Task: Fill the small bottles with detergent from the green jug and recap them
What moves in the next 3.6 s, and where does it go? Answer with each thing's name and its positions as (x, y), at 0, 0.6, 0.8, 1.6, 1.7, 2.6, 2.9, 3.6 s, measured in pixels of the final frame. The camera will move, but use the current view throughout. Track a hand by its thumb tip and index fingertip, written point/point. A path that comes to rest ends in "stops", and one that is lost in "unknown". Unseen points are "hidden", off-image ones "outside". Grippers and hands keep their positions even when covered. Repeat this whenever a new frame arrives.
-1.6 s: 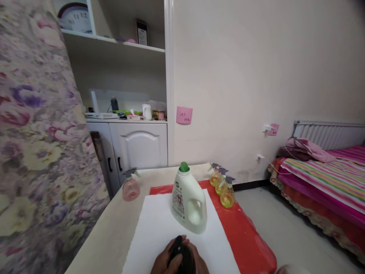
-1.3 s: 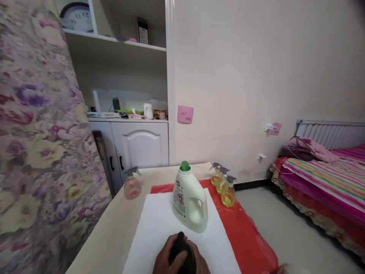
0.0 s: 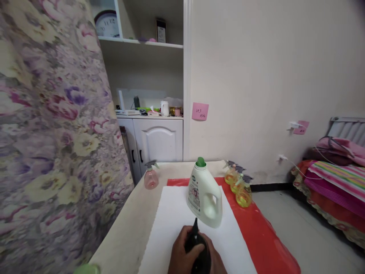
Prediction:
black pump head with white tube: (194, 234) (194, 233) (193, 236) (193, 236) (194, 236) (187, 228) (178, 227) (171, 225)
left hand: (199, 246)/(198, 233) (199, 246)/(199, 228) (198, 246)/(196, 232) (198, 246)/(197, 233) (198, 246)/(195, 231) (190, 233)/(185, 222) (182, 230)/(176, 220) (173, 226)/(166, 217)

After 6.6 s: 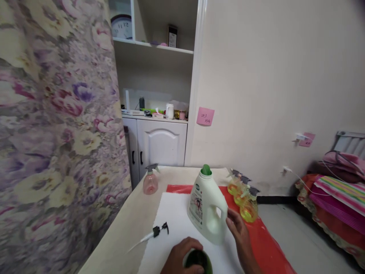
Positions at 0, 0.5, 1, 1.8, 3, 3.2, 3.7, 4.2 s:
dark green round bottle: (199, 263) (197, 255) (195, 247) (196, 258) (194, 264) stops
pale green detergent jug: (207, 207) (206, 207) (211, 206) (249, 238) (243, 244) (242, 244) (242, 243) (243, 241)
right hand: (228, 218)/(226, 210) (219, 203)/(220, 219) (225, 199)/(228, 218) (259, 245)/(262, 247) (256, 260)/(260, 254) (256, 260)/(260, 254) (257, 258)/(260, 252) (258, 258)/(260, 250)

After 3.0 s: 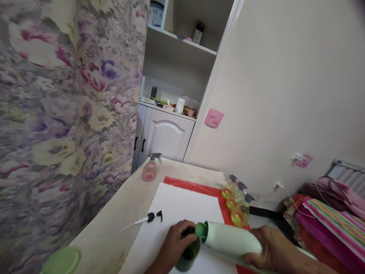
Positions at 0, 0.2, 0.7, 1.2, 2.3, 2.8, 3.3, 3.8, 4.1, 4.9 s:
right hand: (247, 258)/(251, 254) (248, 257)/(251, 253) (249, 256)/(252, 251) (250, 255)/(252, 249) (251, 254)/(253, 248) stops

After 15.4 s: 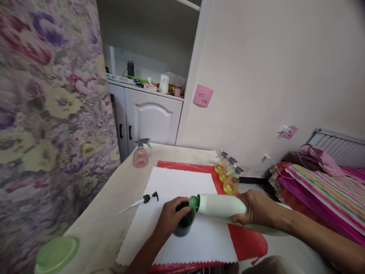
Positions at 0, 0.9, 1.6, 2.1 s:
dark green round bottle: (184, 221) (184, 216) (183, 213) (182, 219)
pale green detergent jug: (229, 208) (201, 180) (187, 176) (187, 176)
left hand: (189, 208)/(192, 203) (185, 216)/(189, 204) (183, 217)/(188, 203) (167, 195)/(172, 193)
right hand: (235, 219)/(240, 214) (211, 172)/(215, 186) (202, 182)/(203, 181) (181, 237)/(189, 206)

